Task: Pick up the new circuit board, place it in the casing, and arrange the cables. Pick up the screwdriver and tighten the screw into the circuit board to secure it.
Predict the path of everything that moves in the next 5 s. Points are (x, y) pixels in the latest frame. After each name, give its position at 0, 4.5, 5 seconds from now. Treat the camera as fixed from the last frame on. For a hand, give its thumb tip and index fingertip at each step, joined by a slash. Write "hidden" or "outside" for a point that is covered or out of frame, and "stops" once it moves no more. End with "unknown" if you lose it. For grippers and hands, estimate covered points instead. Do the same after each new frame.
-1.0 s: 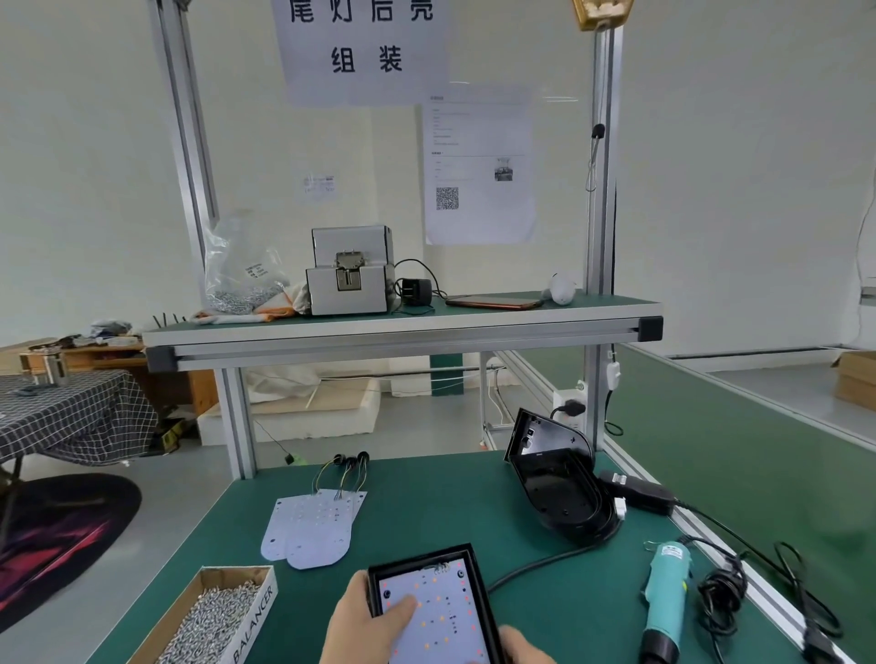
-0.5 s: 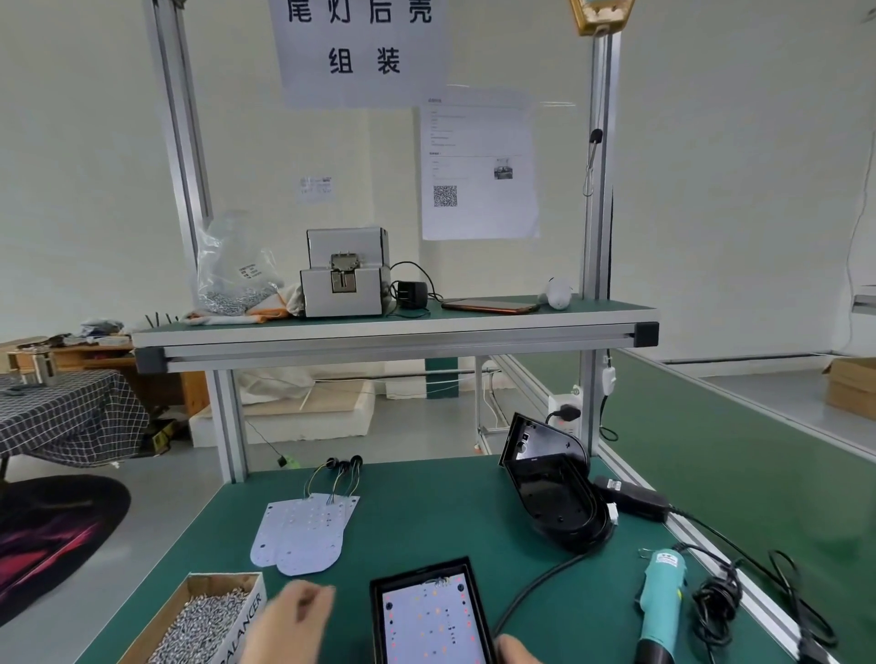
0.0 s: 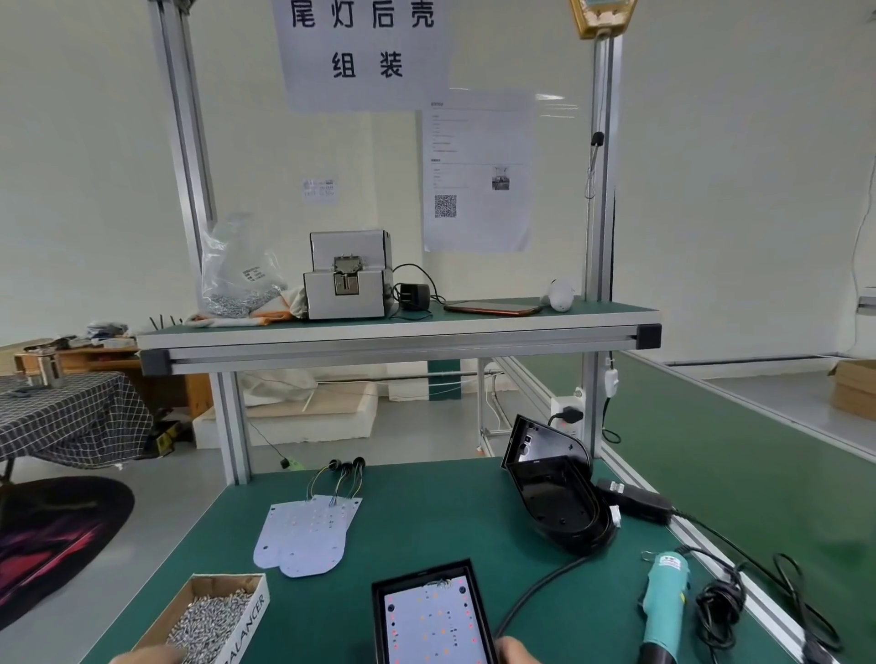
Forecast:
teal electric screwdriver: (665, 611) hidden (613, 546)

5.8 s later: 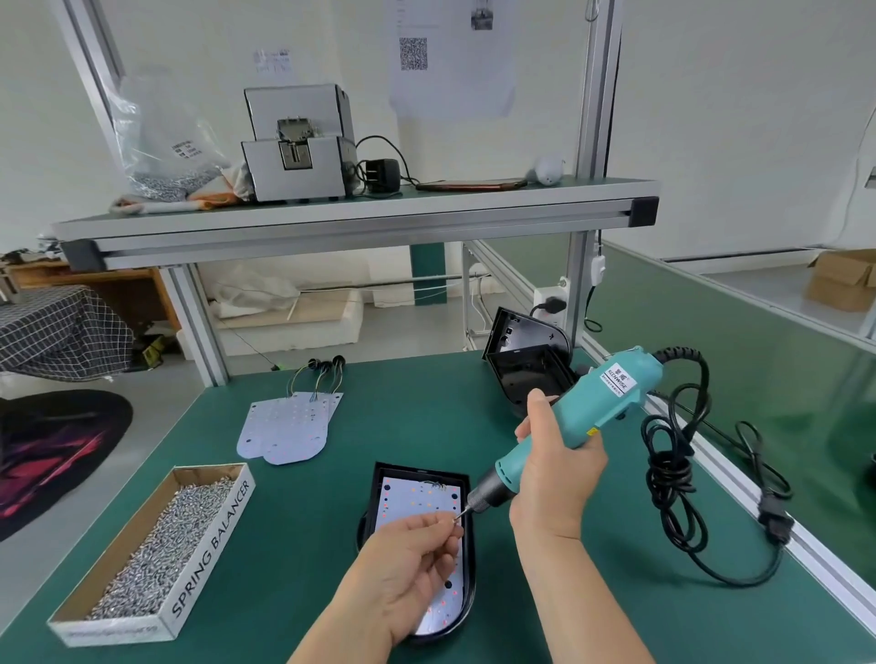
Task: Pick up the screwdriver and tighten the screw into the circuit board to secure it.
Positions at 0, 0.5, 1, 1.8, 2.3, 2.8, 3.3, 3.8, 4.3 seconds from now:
teal electric screwdriver: (569, 424) (582, 429) (586, 422) (580, 415) (579, 418) (578, 421) (578, 424) (578, 422) (592, 403)
small silver screw: (457, 518) (460, 510) (452, 503) (457, 506) (464, 516) (462, 518) (462, 517) (454, 520) (461, 496)
left hand: (452, 531)/(457, 527) (455, 524)/(456, 520) (453, 514)/(455, 506) (454, 516)/(453, 501) (454, 536)/(470, 524) (458, 532)/(473, 519) (471, 542)/(472, 518) (454, 546)/(467, 542) (370, 474)/(381, 501)
right hand: (535, 393)/(544, 413) (555, 395)/(561, 418) (554, 388)/(565, 410) (549, 378)/(560, 402) (563, 373)/(553, 395) (560, 373)/(554, 397) (558, 373)/(552, 399) (560, 373)/(553, 394) (581, 356)/(575, 378)

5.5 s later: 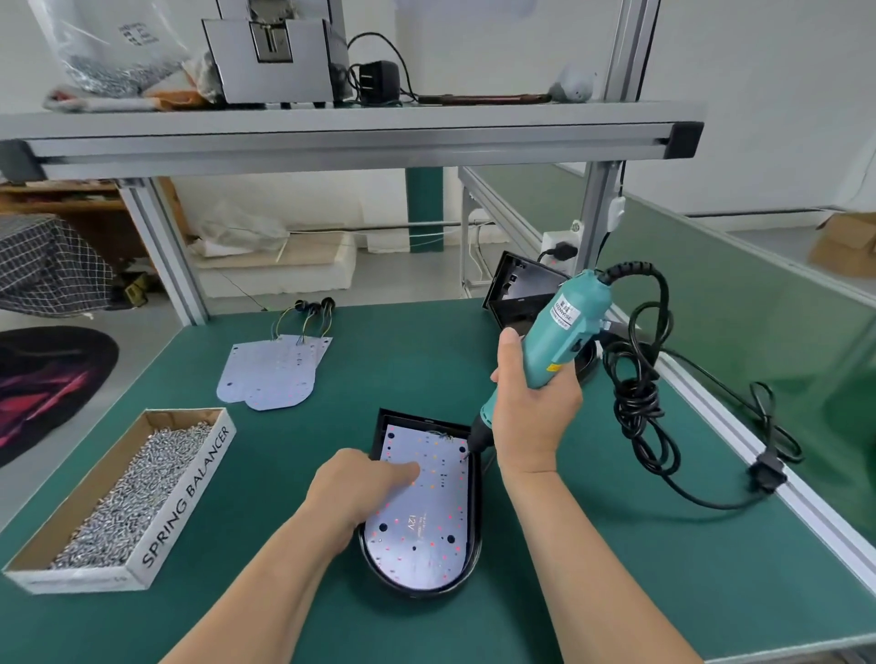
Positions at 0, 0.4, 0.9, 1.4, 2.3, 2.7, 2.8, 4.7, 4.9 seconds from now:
teal electric screwdriver: (542, 356) (528, 355) (571, 339) (569, 405) (626, 425) (628, 423) (627, 424) (565, 410) (569, 398)
small silver screw: hidden hidden hidden hidden (440, 493) (438, 490) (439, 493) (413, 469) (417, 461)
left hand: (407, 464)/(375, 480) (409, 465)/(377, 481) (409, 469)/(372, 480) (337, 495)/(352, 472) (413, 501)/(428, 493) (428, 512)/(442, 500) (430, 517)/(443, 504) (411, 478)/(407, 482) (409, 472)/(403, 455)
right hand: (512, 331)/(519, 358) (493, 334)/(502, 365) (538, 309)/(536, 331) (562, 368)/(554, 385) (624, 377)/(597, 403) (618, 380)/(604, 398) (616, 381)/(608, 399) (560, 380)/(562, 386) (572, 356)/(551, 380)

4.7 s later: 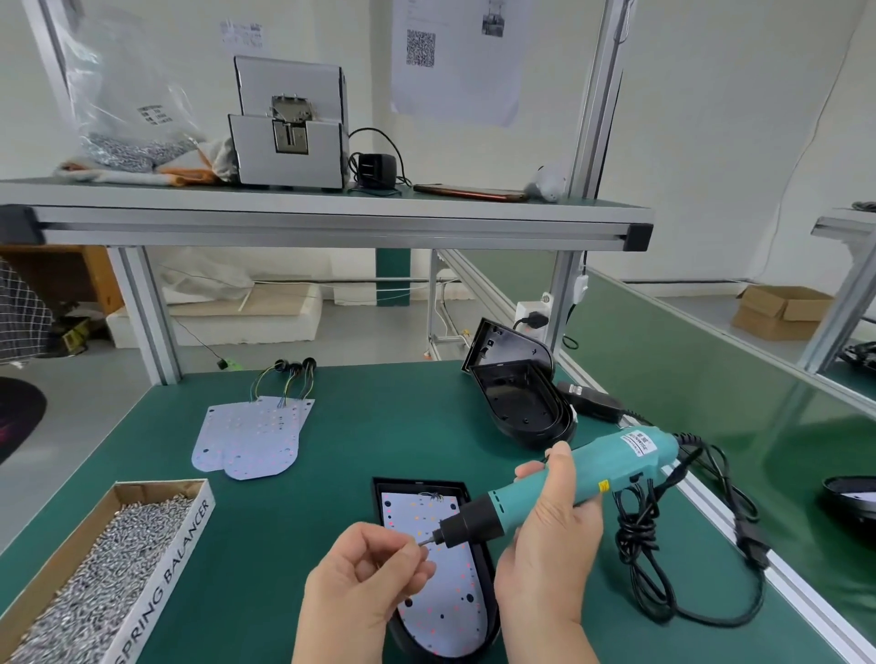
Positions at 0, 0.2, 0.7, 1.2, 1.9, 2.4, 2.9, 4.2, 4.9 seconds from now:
teal electric screwdriver: (564, 482) (569, 470) (608, 455) (608, 455) (582, 450) (538, 477) (533, 474) (585, 490) (625, 488)
small silver screw: (419, 544) (420, 535) (460, 547) (471, 561) (471, 580) (449, 615) (450, 611) hidden hidden
left hand: (414, 553)/(416, 559) (413, 547)/(407, 528) (378, 502)/(371, 562) (403, 561)/(372, 576) (403, 560)/(374, 566) (399, 556)/(366, 565) (403, 560)/(376, 564) (385, 522)/(353, 573) (414, 561)/(411, 564)
right hand: (556, 452)/(562, 459) (567, 430)/(552, 454) (593, 426)/(578, 443) (574, 435)/(569, 447) (544, 438)/(540, 451) (500, 467)/(503, 472) (494, 465)/(499, 472) (557, 458)/(552, 468) (610, 439)/(601, 461)

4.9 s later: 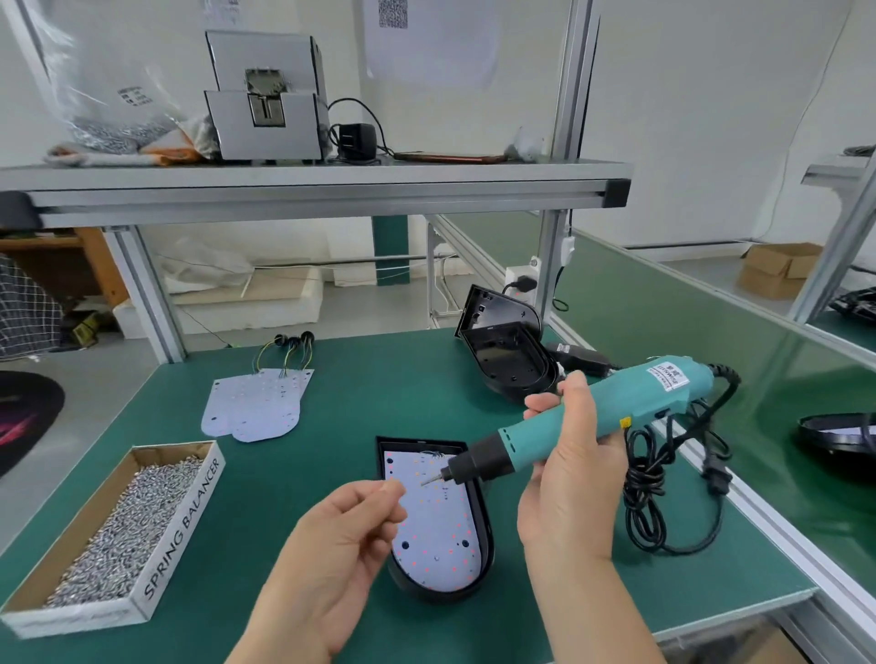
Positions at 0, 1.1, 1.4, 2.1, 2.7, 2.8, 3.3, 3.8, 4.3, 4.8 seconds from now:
teal electric screwdriver: (584, 418) (596, 419) (583, 433) (559, 427) (550, 403) (553, 391) (460, 356) (440, 360) (415, 356) (567, 350)
small silver screw: hidden (428, 487) (445, 478) (425, 475) (419, 454) (421, 449) (391, 463) (387, 464) hidden hidden
left hand: (399, 492)/(397, 497) (424, 498)/(424, 484) (423, 487)/(445, 479) (415, 490)/(425, 480) (415, 476)/(386, 416) (393, 476)/(365, 431) (398, 495)/(373, 503) (400, 494)/(381, 504) stops
right hand: (571, 375)/(563, 395) (573, 394)/(550, 393) (579, 402)/(569, 406) (563, 393)/(549, 405) (554, 369)/(544, 381) (552, 357)/(543, 371) (429, 350)/(438, 357) (410, 357)/(423, 366) (384, 361)/(408, 379) (548, 328)/(553, 343)

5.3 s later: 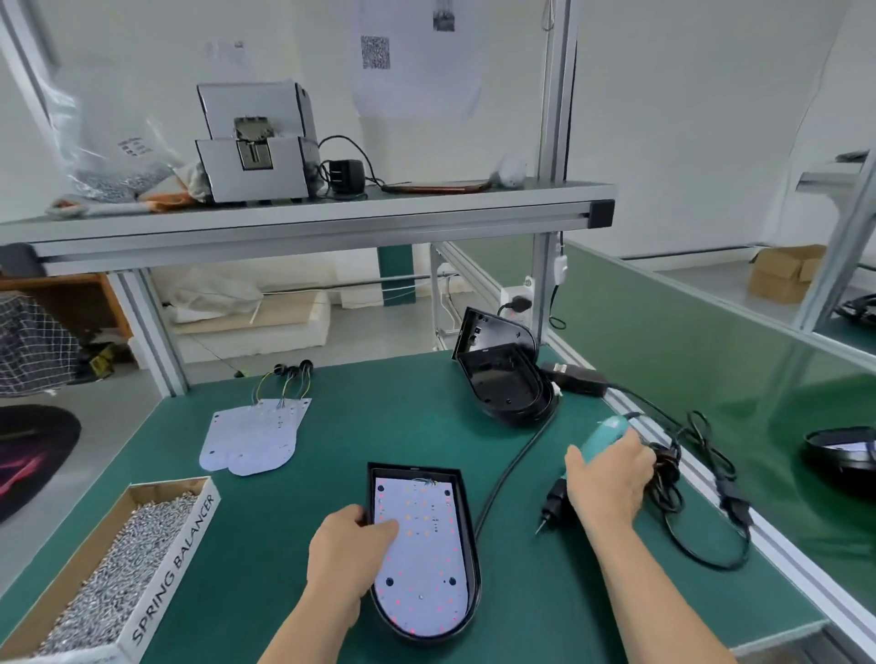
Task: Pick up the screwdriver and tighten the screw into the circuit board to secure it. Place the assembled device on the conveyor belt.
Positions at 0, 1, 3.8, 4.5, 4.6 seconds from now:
black casing with white circuit board: (422, 552) (434, 436) hidden hidden hidden
left hand: (387, 529)/(373, 543) (421, 417)/(442, 406) (492, 510)/(501, 507) (374, 519)/(369, 483) (372, 516)/(369, 481)
right hand: (570, 450)/(622, 439) (511, 459)/(510, 454) (710, 349)/(727, 334) (504, 413)/(506, 400) (508, 406)/(505, 399)

